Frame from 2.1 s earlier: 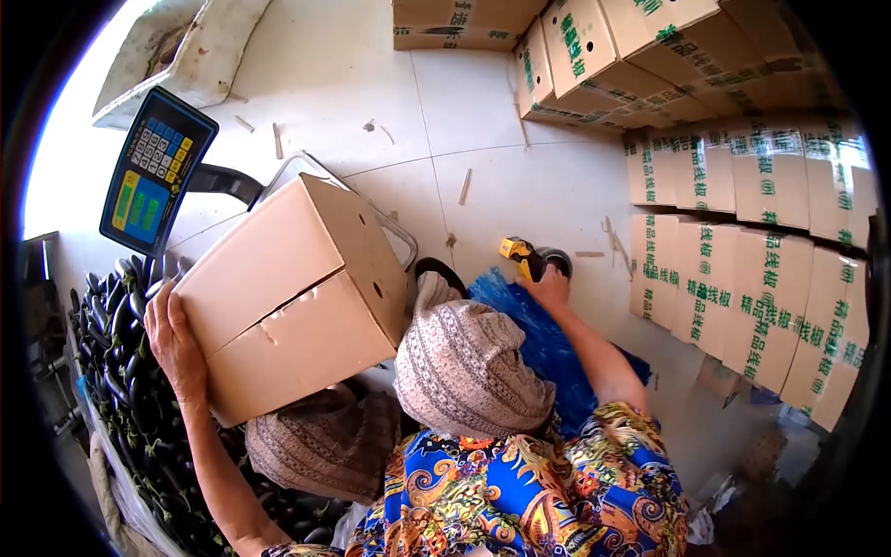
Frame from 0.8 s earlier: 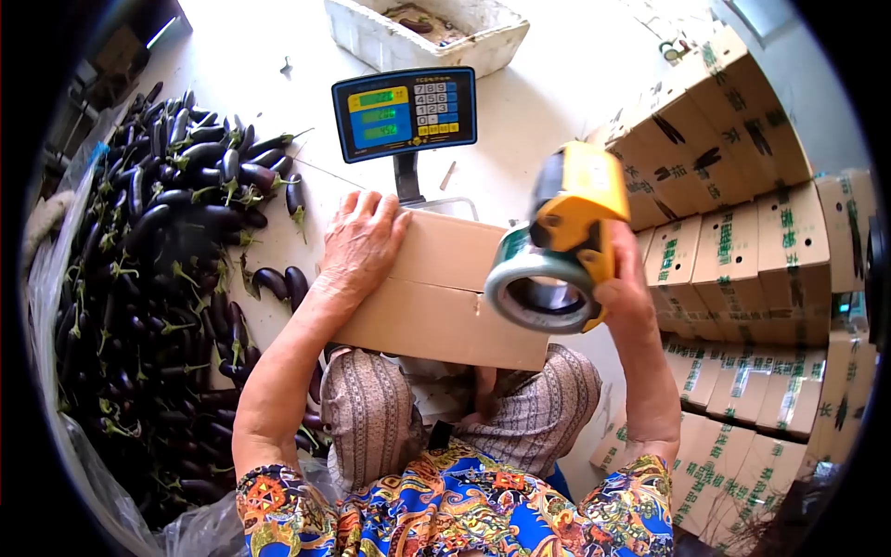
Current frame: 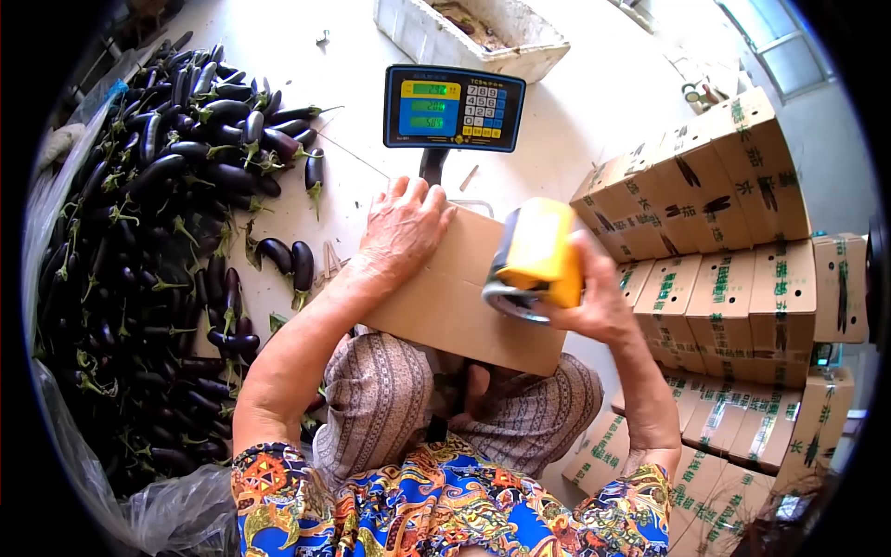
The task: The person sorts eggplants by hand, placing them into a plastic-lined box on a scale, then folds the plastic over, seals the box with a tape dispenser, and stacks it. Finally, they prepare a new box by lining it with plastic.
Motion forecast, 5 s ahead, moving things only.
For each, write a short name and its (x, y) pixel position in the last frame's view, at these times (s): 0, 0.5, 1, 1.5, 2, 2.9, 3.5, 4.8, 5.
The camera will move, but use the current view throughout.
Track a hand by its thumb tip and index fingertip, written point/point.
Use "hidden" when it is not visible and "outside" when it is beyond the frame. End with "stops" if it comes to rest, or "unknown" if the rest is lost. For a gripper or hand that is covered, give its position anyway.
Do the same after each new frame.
brown cardboard box: (459, 292) (452, 285) (452, 285) (452, 285) (452, 285) (452, 285) (451, 290) (480, 288) (490, 289)
yellow tape dispenser: (535, 262) (534, 271) (538, 270) (481, 255) (495, 257) (492, 265) (503, 267) (598, 332) (585, 331)
left hand: (443, 216)/(438, 198) (487, 238)/(494, 264) (488, 241)/(492, 259) (419, 231)/(416, 245) (275, 209)/(275, 222) (358, 245)/(357, 255) (370, 245)/(368, 237) (441, 209)/(436, 181) (447, 209)/(446, 186)
right hand: (539, 306)/(550, 242) (529, 307)/(539, 254) (525, 309)/(541, 243) (485, 301)/(500, 237) (504, 298)/(519, 240) (505, 300)/(511, 245) (513, 305)/(515, 248) (601, 357)/(614, 321) (588, 354)/(599, 321)

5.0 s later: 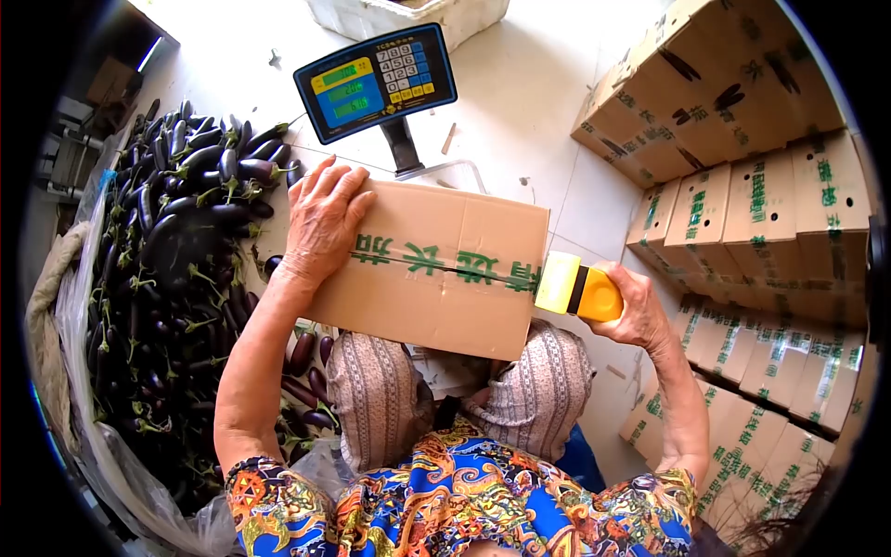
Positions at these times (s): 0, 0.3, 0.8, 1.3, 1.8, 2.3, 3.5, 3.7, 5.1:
brown cardboard box: (425, 267) (431, 264) (433, 261) (428, 260) (434, 260) (438, 259) (424, 266) (392, 274) (429, 282)
yellow tape dispenser: (578, 288) (573, 292) (576, 296) (584, 300) (563, 302) (536, 286) (573, 302) stops
left hand: (364, 194)/(359, 170) (414, 192)/(408, 180) (458, 200)/(446, 181) (458, 213)/(442, 179) (453, 209)/(444, 178) (457, 209)/(451, 178) (383, 170)/(373, 131) (303, 195)/(305, 202) (322, 260)/(332, 240)
right hand: (587, 317)/(592, 273) (584, 318)/(588, 273) (593, 326)/(599, 281) (605, 334)/(610, 282) (568, 318)/(578, 283) (572, 304)/(569, 286) (510, 234)/(508, 225) (506, 226)/(487, 229) (503, 211)/(511, 229)

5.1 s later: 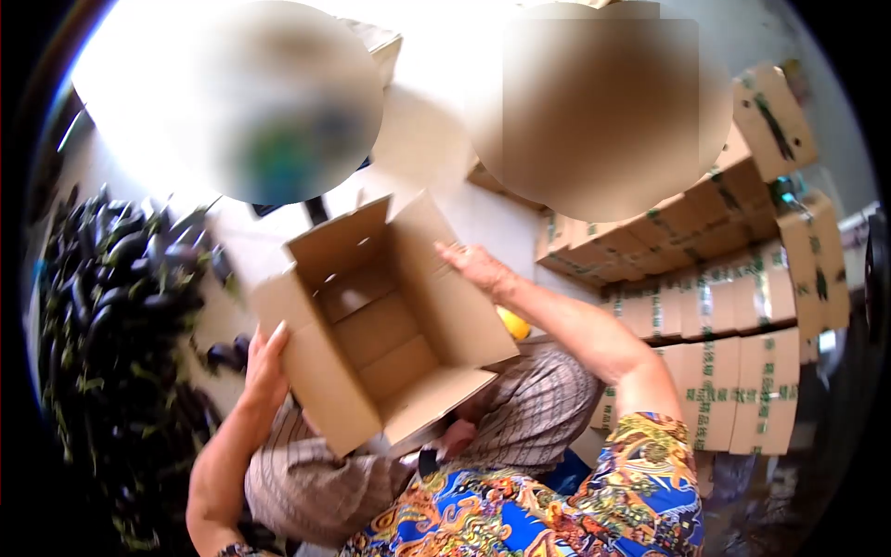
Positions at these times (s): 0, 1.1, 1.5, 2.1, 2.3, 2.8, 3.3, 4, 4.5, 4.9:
brown cardboard box: (383, 327) (357, 301) (356, 301) (394, 314) (416, 346) (398, 342) stops
blue plastic bag: (557, 437) (557, 437) (542, 444) (571, 441) (600, 428) (700, 418) (743, 358) (605, 395) (654, 436) (632, 453)
left hand: (282, 326)/(285, 308) (322, 285)/(315, 270) (393, 281)/(387, 265) (448, 317)/(447, 302) (531, 365)/(524, 353) (663, 363)/(646, 312) (700, 173)/(686, 142) (457, 343)/(518, 322) (451, 371)/(494, 359) (448, 443)/(463, 423)
right hand: (434, 249)/(440, 265) (523, 405)/(537, 385) (508, 444)/(512, 439) (562, 418)/(567, 420) (614, 399)/(611, 395) (700, 383)/(692, 360) (599, 373)/(597, 345) (531, 277)/(487, 269) (617, 309)/(541, 295) (554, 351)/(545, 322)

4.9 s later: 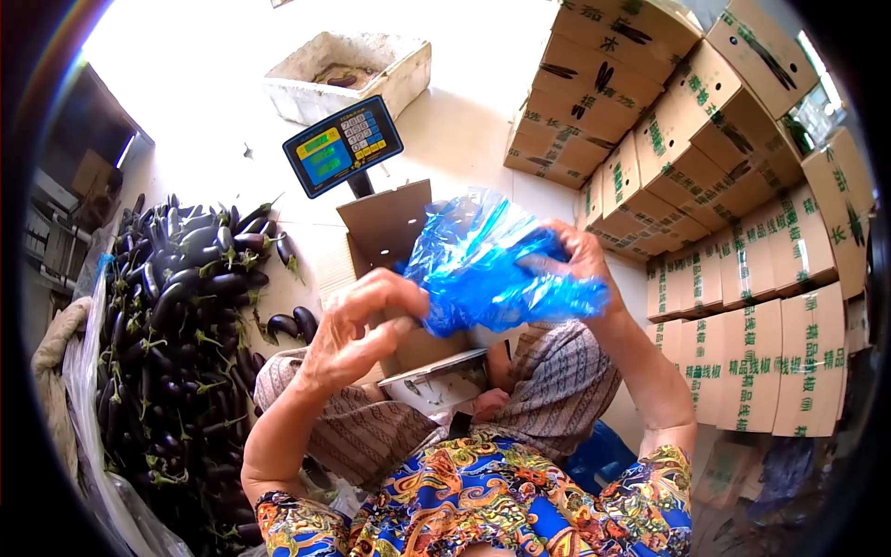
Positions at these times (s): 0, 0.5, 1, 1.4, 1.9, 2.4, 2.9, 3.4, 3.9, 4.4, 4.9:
blue plastic bag: (494, 267) (438, 367) (432, 369) (416, 368) (421, 345) (425, 325) (410, 322) (386, 293) (383, 257) (412, 286) (396, 277)
left hand: (403, 317)/(418, 302) (404, 318)/(411, 317) (354, 310)/(362, 311) (346, 305)/(355, 305) (391, 314)/(394, 298) (331, 291)/(340, 292) (312, 269)/(321, 274) (269, 248)/(274, 257) (281, 198)/(280, 202) (291, 270)/(290, 264) (380, 356)/(400, 338)
right hand: (520, 261)/(514, 239) (465, 376)/(466, 352) (540, 345)/(539, 322) (449, 324)/(451, 324) (444, 297)/(424, 301) (505, 259)/(482, 252) (477, 258)/(491, 182) (477, 216)/(473, 214) (465, 165)/(466, 173) (525, 232)/(528, 231) (510, 344)/(492, 306)

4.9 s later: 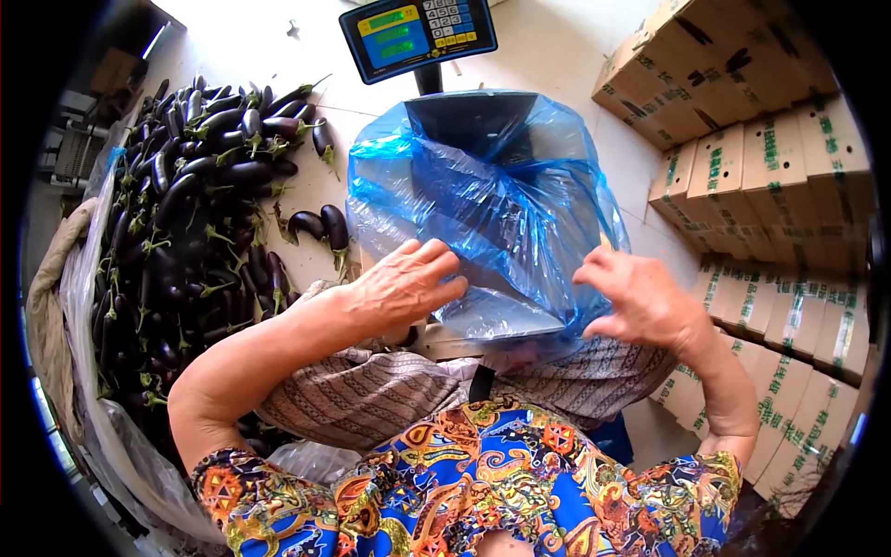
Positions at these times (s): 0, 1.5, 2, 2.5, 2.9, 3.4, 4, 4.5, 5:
brown cardboard box: (480, 223) (460, 220) (432, 221) (455, 228) (444, 224) (473, 221) (462, 209) stops
blue plastic bag: (480, 216) (475, 220) (471, 229) (465, 231) (457, 228) (486, 215) (482, 205) (487, 197) (465, 207)
dark purple eggplant: hidden hidden hidden hidden hidden hidden (240, 386) (240, 374) (253, 313)
left hand: (428, 301)/(459, 284) (375, 252)/(385, 237) (366, 276)/(382, 256) (430, 222)/(435, 216) (444, 163)/(458, 141) (419, 205)/(430, 185) (278, 370)/(270, 367) (237, 354)/(228, 365) (268, 350)/(277, 318)
right hand: (592, 331)/(588, 282) (457, 258)/(450, 236) (448, 292)/(451, 278) (448, 287)/(457, 293) (478, 305)/(484, 307) (447, 228)/(443, 223) (446, 255)/(438, 244) (458, 245)/(449, 247) (362, 234)/(370, 226)

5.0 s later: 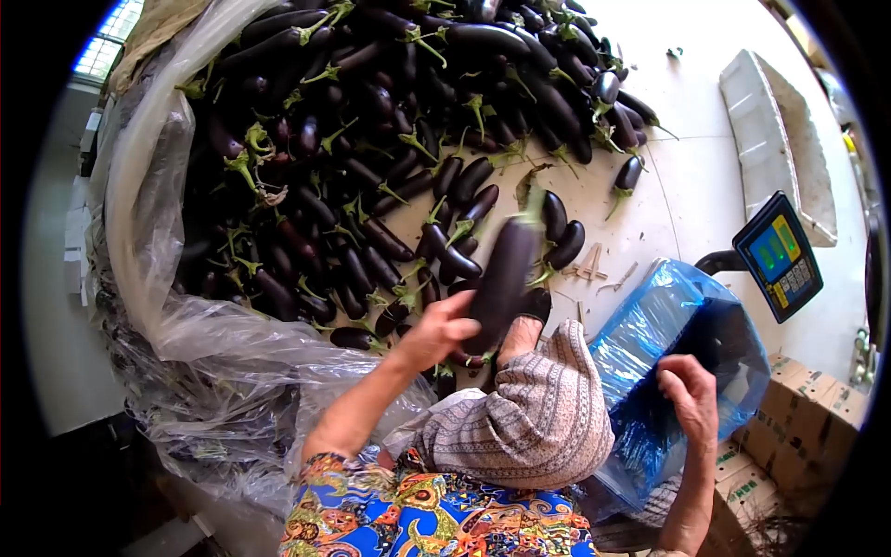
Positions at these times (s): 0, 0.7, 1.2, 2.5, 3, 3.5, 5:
dark purple eggplant: (503, 283) (673, 442) hidden (666, 426) hidden hidden hidden
dark purple eggplant: (362, 173) (362, 173) (362, 173) (362, 173) (362, 173) (371, 189) hidden
left hand: (475, 328)/(497, 296) (431, 287)/(434, 280) (391, 247)/(385, 234) (566, 279)/(572, 277) (381, 213)/(371, 206) (379, 194)/(383, 198) (460, 249)/(448, 242)
right hand: (663, 377)/(661, 365) (665, 405)/(676, 400) (615, 367)/(626, 358) (676, 407)/(688, 381) (625, 382)/(629, 369) (634, 387)/(634, 382) (638, 391)/(651, 381)

